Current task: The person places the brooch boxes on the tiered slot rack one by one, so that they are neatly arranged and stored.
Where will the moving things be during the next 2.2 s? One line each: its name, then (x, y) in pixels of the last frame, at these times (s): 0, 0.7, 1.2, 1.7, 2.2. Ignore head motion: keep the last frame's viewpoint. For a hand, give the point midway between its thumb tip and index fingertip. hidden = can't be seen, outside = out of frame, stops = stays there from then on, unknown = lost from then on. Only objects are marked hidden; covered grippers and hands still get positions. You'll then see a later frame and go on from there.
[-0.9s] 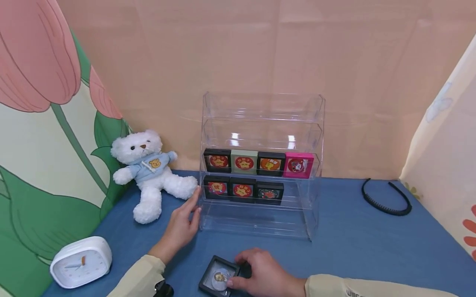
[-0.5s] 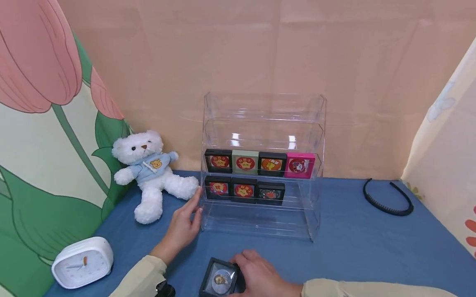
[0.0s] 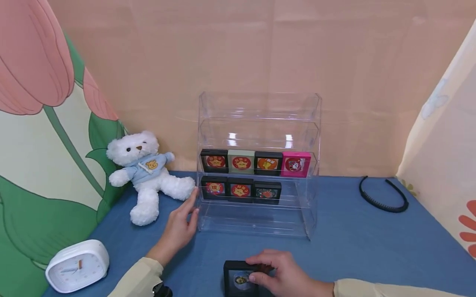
black brooch box with blue badge: (242, 280) (295, 211) (307, 174) (300, 181) (296, 189)
right hand: (245, 269) (303, 203) (317, 167) (308, 176) (302, 183)

